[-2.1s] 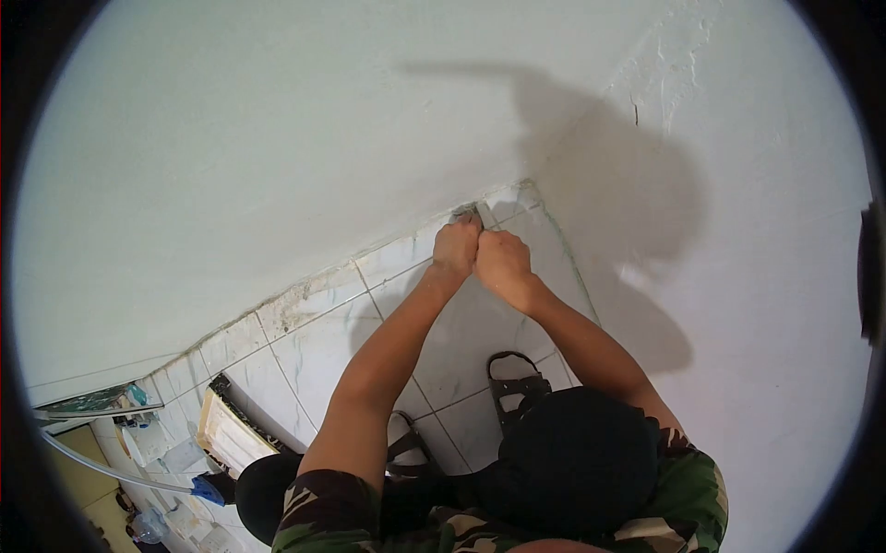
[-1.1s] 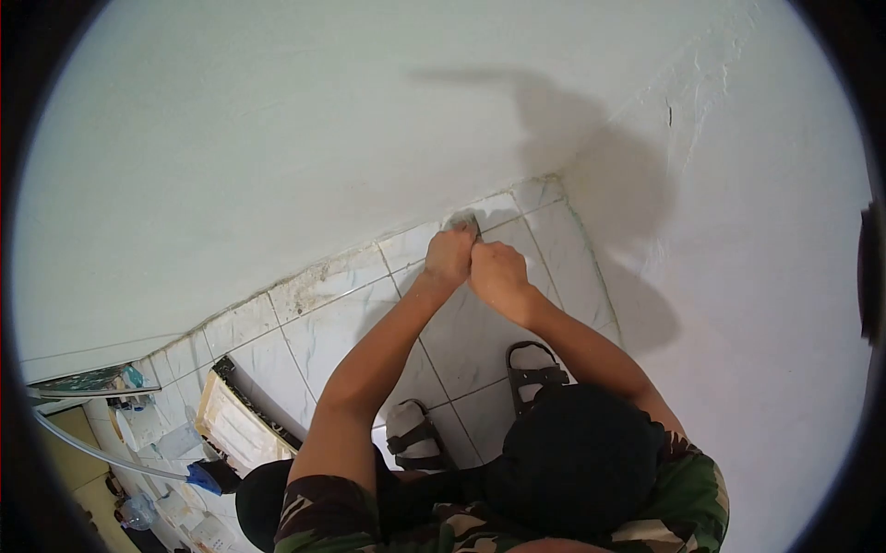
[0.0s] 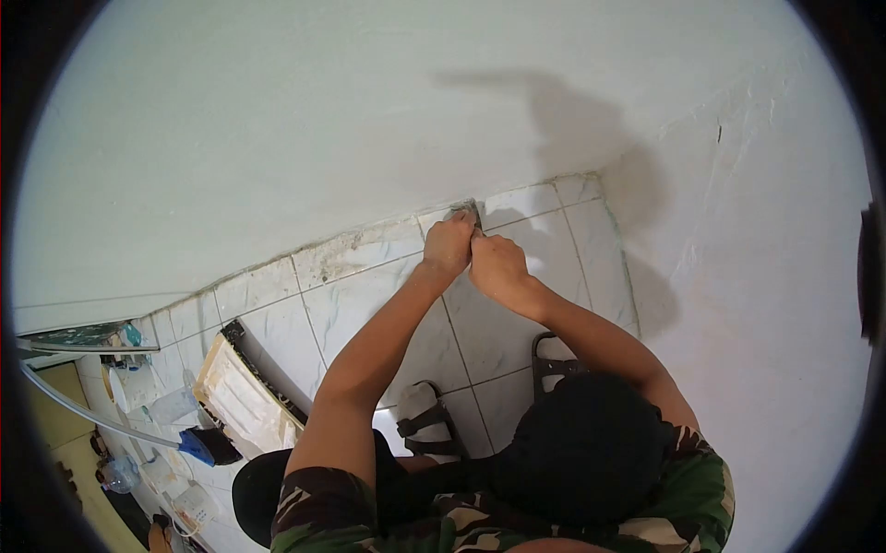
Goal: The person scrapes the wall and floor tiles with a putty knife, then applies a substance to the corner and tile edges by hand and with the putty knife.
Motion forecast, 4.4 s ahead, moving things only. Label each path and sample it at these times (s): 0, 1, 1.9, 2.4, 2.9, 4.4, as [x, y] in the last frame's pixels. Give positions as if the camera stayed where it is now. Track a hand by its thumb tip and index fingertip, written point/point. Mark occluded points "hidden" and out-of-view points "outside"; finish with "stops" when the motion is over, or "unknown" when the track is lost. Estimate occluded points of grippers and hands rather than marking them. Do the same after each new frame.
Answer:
metal putty knife with dark handle: [471, 221] [435, 229] [438, 231] [442, 235] [450, 245] [426, 239]
left hand: [473, 239]/[467, 231] [440, 250]/[435, 240] [446, 249]/[439, 239] [446, 254]/[439, 242] [425, 273]/[432, 295] [421, 222]/[427, 238]
right hand: [479, 264]/[481, 259] [451, 273]/[450, 264] [450, 273]/[451, 269] [458, 280]/[459, 275] [471, 267]/[483, 259] [420, 254]/[419, 262]

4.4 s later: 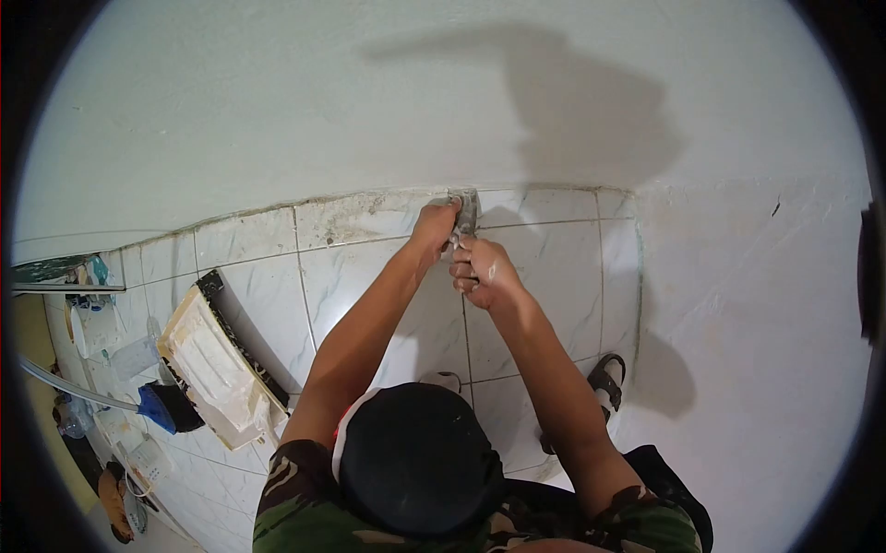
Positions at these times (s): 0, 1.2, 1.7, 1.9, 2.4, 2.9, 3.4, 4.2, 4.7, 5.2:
left hand: [459, 200]/[461, 219] [471, 198]/[475, 216] [464, 214]/[466, 229] [460, 196]/[465, 209] [455, 204]/[458, 226] [458, 214]/[461, 238] [459, 214]/[461, 235] [462, 207]/[467, 228] [462, 202]/[465, 223] [463, 210]/[465, 232]
right hand: [459, 239]/[457, 248] [472, 233]/[480, 245] [466, 255]/[470, 267] [461, 226]/[468, 236] [455, 237]/[457, 251] [453, 257]/[453, 269] [450, 259]/[449, 268] [465, 257]/[466, 262] [462, 252]/[469, 257] [461, 262]/[469, 268]

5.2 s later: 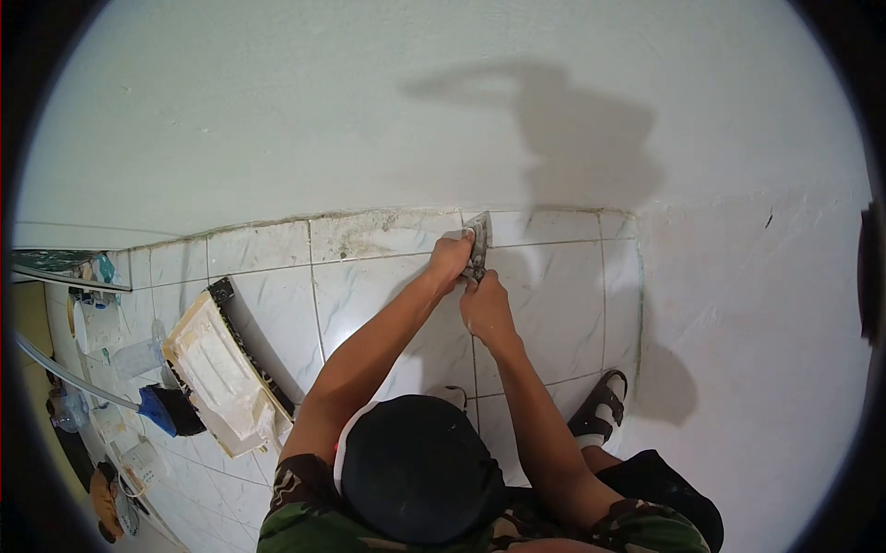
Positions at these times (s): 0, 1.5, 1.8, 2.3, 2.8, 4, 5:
metal putty knife with dark handle: [478, 247] [461, 238] [460, 264] [456, 233] [456, 238] [473, 230] [624, 236]
left hand: [472, 230]/[473, 251] [454, 218]/[453, 241] [455, 245]/[450, 269] [449, 217]/[448, 234] [450, 216]/[446, 243] [463, 214]/[464, 237] [514, 326]/[505, 333]
right hand: [471, 278]/[478, 285] [454, 261]/[451, 271] [451, 285]/[455, 296] [444, 251]/[453, 259] [446, 256]/[455, 265] [471, 240]/[479, 258] [609, 264]/[622, 252]

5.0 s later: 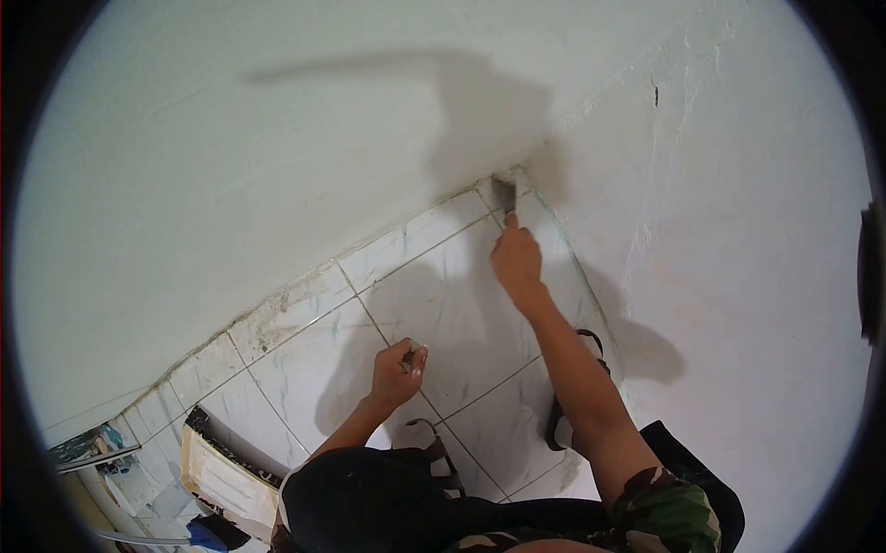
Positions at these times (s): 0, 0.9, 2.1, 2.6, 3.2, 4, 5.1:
left hand: [425, 349]/[420, 360] [427, 373]/[424, 378] [466, 433]/[455, 430] stops
right hand: [504, 237]/[513, 217] [517, 239]/[512, 225] [519, 232]/[519, 220] [527, 225]/[530, 214] [522, 238]/[523, 225] [525, 221]/[527, 214] [520, 228]/[523, 218]

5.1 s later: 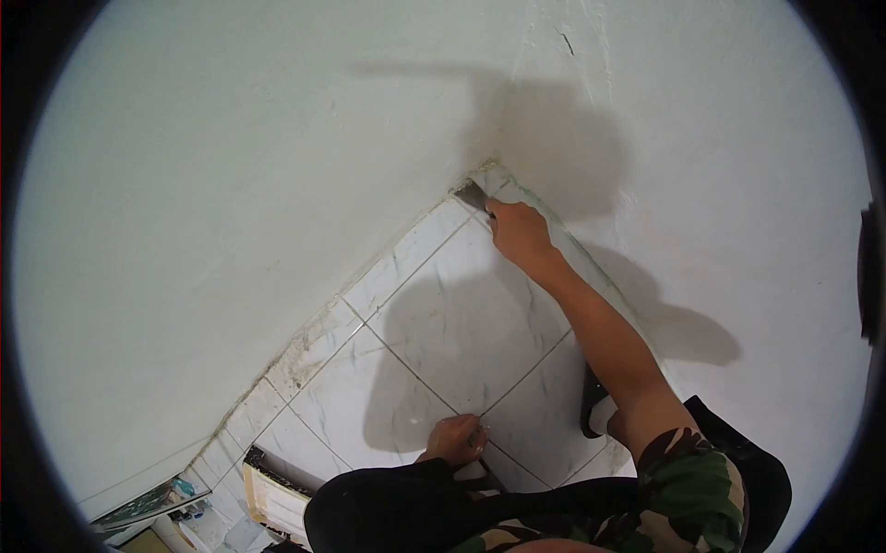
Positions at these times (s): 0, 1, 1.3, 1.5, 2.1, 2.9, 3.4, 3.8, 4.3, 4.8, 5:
metal putty knife with dark handle: [476, 199] [448, 242] [483, 198] [466, 225] [479, 205] [478, 204] [478, 202] [469, 215] [471, 210] [467, 211] [455, 213]
right hand: [495, 226]/[497, 215] [481, 265]/[475, 247] [496, 233]/[497, 214] [487, 257]/[483, 235] [493, 243]/[489, 220] [491, 241]/[490, 217] [499, 241]/[495, 218] [493, 254]/[484, 230] [497, 241]/[490, 220] [494, 241]/[485, 233] [477, 238]/[475, 236]

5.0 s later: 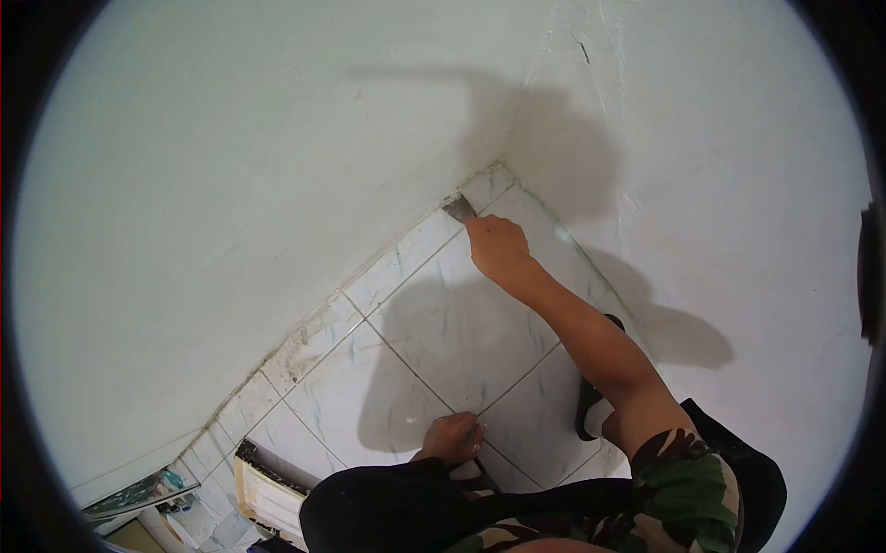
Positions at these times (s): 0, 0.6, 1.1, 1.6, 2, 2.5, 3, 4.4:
metal putty knife with dark handle: [462, 212] [498, 189] [434, 250] [528, 274] [526, 220] [512, 177] [509, 182] [520, 185]
left hand: [484, 430]/[473, 429] [480, 430]/[469, 430] [479, 431]/[470, 430] [481, 438]/[472, 435] [435, 433]/[435, 428] [515, 234]/[504, 203] [507, 200]/[505, 186] [516, 199]/[509, 185]
right hand: [483, 238]/[480, 236] [503, 223]/[504, 211] [457, 287]/[453, 266] [587, 301]/[552, 277] [546, 250]/[541, 231] [529, 205]/[523, 199] [528, 199]/[521, 191] [533, 197]/[529, 192]

